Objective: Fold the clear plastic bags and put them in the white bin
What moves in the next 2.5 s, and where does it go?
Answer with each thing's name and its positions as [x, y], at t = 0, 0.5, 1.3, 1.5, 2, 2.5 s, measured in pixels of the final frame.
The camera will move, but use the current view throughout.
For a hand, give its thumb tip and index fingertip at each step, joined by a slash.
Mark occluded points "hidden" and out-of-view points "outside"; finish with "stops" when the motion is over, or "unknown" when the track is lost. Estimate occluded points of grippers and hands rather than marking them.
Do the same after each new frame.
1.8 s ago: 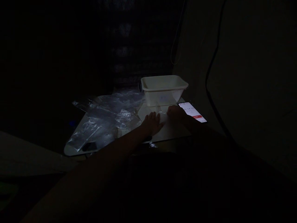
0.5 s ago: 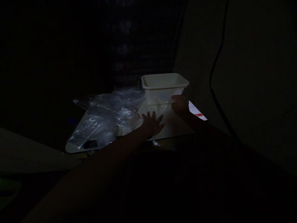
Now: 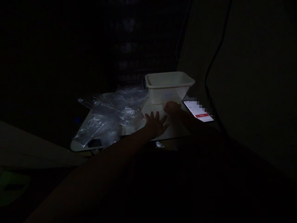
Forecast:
right hand: [166, 108]/[165, 109] [166, 106]/[163, 106] [170, 100]/[166, 98] [168, 102]/[164, 100] [168, 107]/[164, 106] unknown

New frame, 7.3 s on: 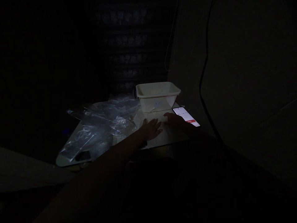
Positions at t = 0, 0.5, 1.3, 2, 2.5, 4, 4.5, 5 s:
clear plastic bag: [158, 127] [158, 127] [158, 127] [158, 127] [149, 127] [148, 127] stops
left hand: [162, 130]/[161, 123] [161, 130]/[159, 123] [161, 127]/[160, 123] [161, 125]/[160, 122] [134, 119]/[133, 121] [145, 120]/[143, 118] [144, 120]/[143, 119] [137, 116]/[137, 114]
right hand: [163, 123]/[164, 116] [163, 121]/[164, 116] [163, 129]/[163, 119] [166, 133]/[164, 127] [162, 120]/[160, 121] [156, 124]/[152, 120] stops

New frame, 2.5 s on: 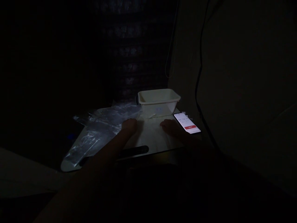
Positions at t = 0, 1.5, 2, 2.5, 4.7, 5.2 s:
left hand: [136, 125]/[135, 126] [146, 126]/[145, 123] [146, 126]/[145, 125] [139, 122]/[139, 119] [140, 120]/[136, 117] unknown
right hand: [163, 126]/[161, 126] [158, 129]/[154, 125] [158, 129]/[153, 125] [158, 129]/[154, 126] [162, 125]/[162, 129] [156, 123]/[153, 125]

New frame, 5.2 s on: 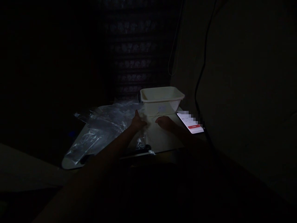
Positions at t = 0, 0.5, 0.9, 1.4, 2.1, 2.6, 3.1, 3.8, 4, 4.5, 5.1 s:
clear plastic bag: [153, 133] [152, 133] [153, 133] [155, 131] [156, 131] [155, 131] [156, 131] [157, 131] [157, 131] [158, 132] [159, 132]
right hand: [159, 122]/[155, 123] [157, 129]/[151, 129] [154, 125]/[151, 126] [155, 117]/[155, 120] [161, 122]/[158, 118] [162, 121]/[160, 119] [157, 126]/[155, 121] [158, 130]/[158, 123] [159, 131]/[159, 123] unknown

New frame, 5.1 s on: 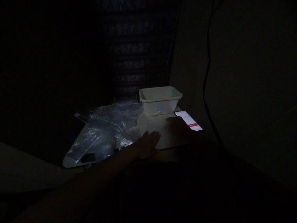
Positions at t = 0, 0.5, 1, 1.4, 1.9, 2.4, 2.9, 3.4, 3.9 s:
clear plastic bag: [158, 131] [160, 127] [160, 125] [159, 120] [159, 121] [158, 122] [157, 125] stops
left hand: [159, 152]/[161, 136] [156, 131]/[157, 134] [154, 133]/[152, 131] [149, 130]/[145, 135] [149, 132]/[147, 132] [145, 132]/[146, 133] [145, 133]/[146, 131] [147, 132]/[146, 129] [149, 128]/[150, 123]
right hand: [172, 124]/[166, 120] [174, 130]/[166, 123] [167, 125]/[169, 128] [168, 127]/[168, 128] [169, 127]/[168, 129] [170, 127]/[169, 130] [171, 128]/[168, 124] stops

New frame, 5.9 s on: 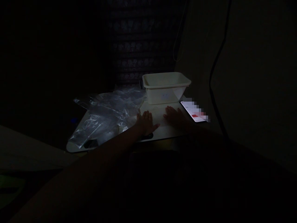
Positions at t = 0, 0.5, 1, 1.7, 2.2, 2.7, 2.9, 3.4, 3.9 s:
right hand: [169, 120]/[164, 116] [167, 117]/[164, 112] [167, 118]/[163, 113] [165, 115]/[163, 110] [164, 115]/[164, 109] [168, 114]/[164, 111] [161, 114]/[159, 109] [159, 116]/[158, 111] [166, 116]/[162, 114]

